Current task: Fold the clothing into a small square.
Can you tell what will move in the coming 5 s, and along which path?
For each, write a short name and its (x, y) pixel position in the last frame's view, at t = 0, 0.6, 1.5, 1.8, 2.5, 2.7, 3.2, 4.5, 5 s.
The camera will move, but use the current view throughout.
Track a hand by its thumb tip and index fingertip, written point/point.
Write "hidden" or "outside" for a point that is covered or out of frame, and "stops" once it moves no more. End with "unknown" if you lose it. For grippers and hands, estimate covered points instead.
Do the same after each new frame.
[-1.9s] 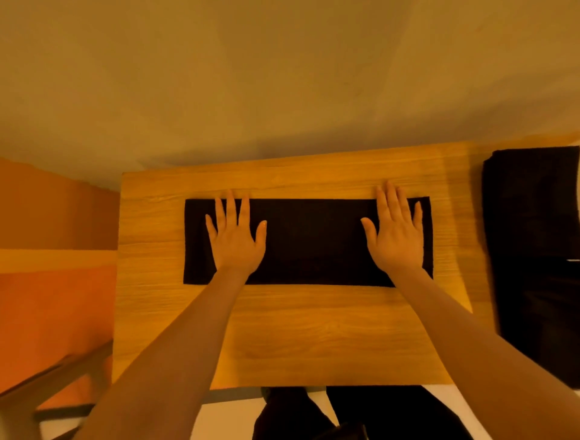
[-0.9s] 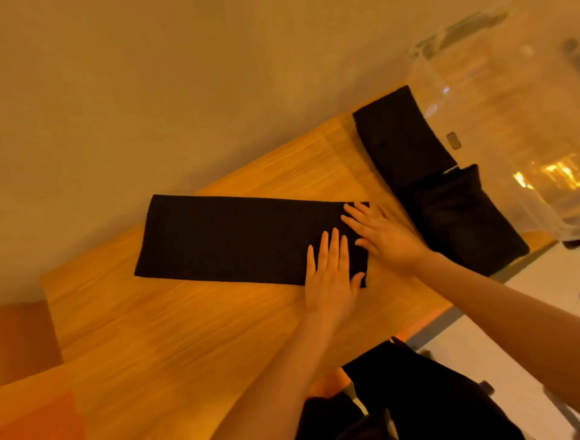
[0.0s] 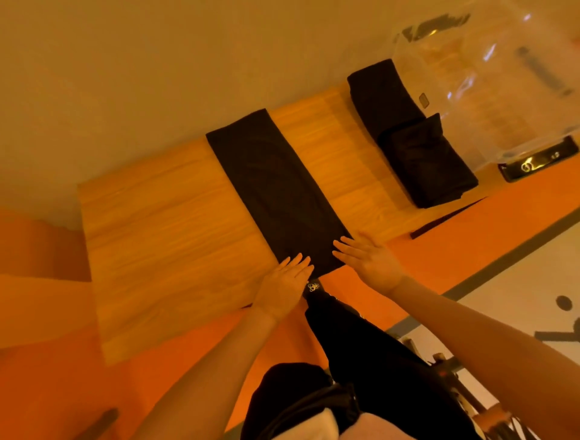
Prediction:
black folded garment: (279, 195) (280, 206) (275, 189) (277, 188) (276, 189) (275, 185) (275, 176) (274, 162) (270, 157)
left hand: (304, 276)/(316, 255) (266, 210)/(269, 212) (232, 151)/(228, 160) (268, 180)/(258, 167) (266, 245)/(263, 223) (262, 229)/(266, 223) (259, 216)/(260, 202) (238, 152)/(232, 163) (265, 164)/(248, 148)
right hand: (359, 271)/(337, 256) (315, 233)/(308, 213) (285, 136)/(290, 142) (273, 164)/(271, 151) (308, 235)/(289, 207) (308, 229)/(290, 208) (315, 210)/(295, 194) (284, 124)/(298, 139) (267, 151)/(263, 137)

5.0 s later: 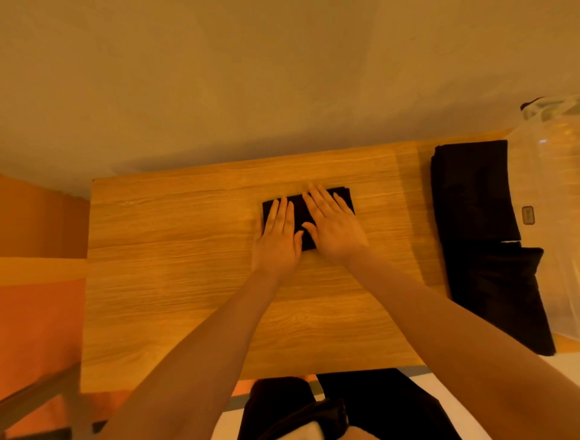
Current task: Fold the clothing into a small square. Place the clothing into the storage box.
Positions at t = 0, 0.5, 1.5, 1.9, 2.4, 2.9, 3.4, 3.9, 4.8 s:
black folded garment: (306, 219) (309, 226) (374, 298) (548, 274) outside (544, 189) (532, 186) outside outside
black folded garment: (474, 191) (474, 191) (474, 191) (474, 191) (474, 191) (474, 191) (474, 191) (472, 196) (533, 148)
left hand: (298, 225)/(285, 198) (296, 224)/(269, 196) (373, 282)/(371, 264) (570, 205)/outside outside outside/(562, 126) outside/(556, 131) (466, 190)/(419, 186) (557, 130)/(543, 124)
right hand: (305, 219)/(307, 190) (319, 220)/(336, 193) (372, 315)/(412, 263) outside/(524, 203) outside (569, 178)/outside (525, 195)/(520, 168) outside outside

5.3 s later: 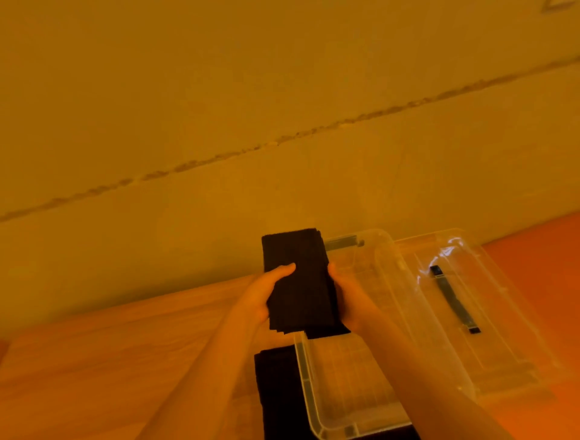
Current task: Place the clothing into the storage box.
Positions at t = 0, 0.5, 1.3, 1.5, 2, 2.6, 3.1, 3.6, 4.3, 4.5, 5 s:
black folded garment: (299, 280) (330, 292) (324, 291) (325, 290) (321, 290) (325, 280) stops
black wrinkled folded garment: (283, 395) (283, 395) (283, 395) (283, 395) (283, 395) (280, 396) (252, 409) (234, 333) (375, 272) stops
left hand: (301, 268)/(302, 270) (320, 275)/(302, 271) (329, 285)/(313, 260) (327, 284)/(313, 259) (278, 316)/(258, 291) (260, 371)/(264, 373) (268, 379)/(271, 379) (250, 281)/(255, 280) (363, 254)/(357, 264) (359, 262)/(341, 263) (343, 284)/(328, 262)
right hand: (323, 260)/(305, 266) (333, 284)/(335, 270) (338, 289)/(337, 273) (340, 293)/(335, 278) (309, 305)/(311, 278) (269, 405)/(285, 394) (260, 424)/(269, 384) (275, 325)/(315, 284) (386, 292)/(383, 290) (392, 297)/(390, 294) (384, 303)/(398, 293)

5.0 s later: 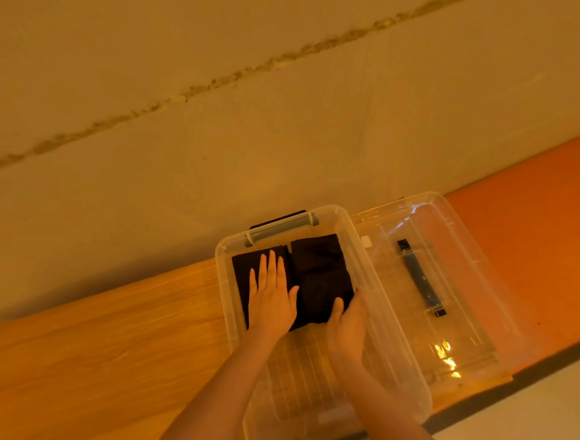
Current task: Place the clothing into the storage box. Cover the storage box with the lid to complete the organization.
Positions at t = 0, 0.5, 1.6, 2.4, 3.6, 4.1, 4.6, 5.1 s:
black wrinkled folded garment: (322, 277) (321, 275) (179, 290) stops
clear plastic storage box: (315, 325) (315, 325) (308, 337) (219, 368) (209, 305) (207, 315) stops
clear lid with black handle: (421, 278) (421, 278) (421, 278) (421, 278) (422, 277) (424, 267) (340, 178) (135, 233)
left hand: (293, 278)/(275, 251) (295, 283)/(278, 255) (257, 265)/(248, 234) (141, 404)/(142, 341) (191, 374)/(181, 346) (190, 377)/(178, 341) (174, 324)/(117, 273) outside
right hand: (340, 297)/(357, 281) (304, 269)/(316, 243) (356, 266)/(366, 232) (183, 290)/(179, 246) (365, 338)/(392, 304) (384, 320)/(386, 308) (353, 253)/(344, 227) (100, 158)/(64, 159)

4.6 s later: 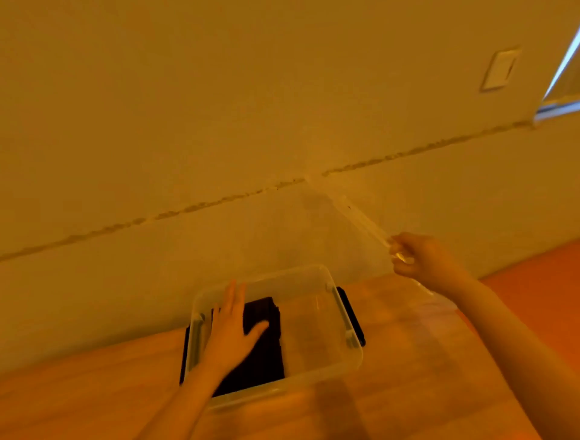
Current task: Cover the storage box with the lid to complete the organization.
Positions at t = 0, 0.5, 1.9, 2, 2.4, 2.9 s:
clear plastic storage box: (274, 336) (274, 336) (274, 336) (274, 336) (270, 343) (271, 348)
clear lid with black handle: (376, 231) (262, 248) (270, 323) (271, 323) (272, 330) (272, 331)
left hand: (270, 318)/(238, 279) (172, 219)/(164, 209) (202, 316)/(189, 302) (204, 314)/(188, 315) (202, 324)/(198, 342) (202, 332)/(200, 340)
right hand: (394, 263)/(387, 248) (301, 191)/(289, 191) (326, 288)/(323, 295) (325, 286)/(330, 296) (335, 303)/(349, 291) (331, 305)/(344, 309)

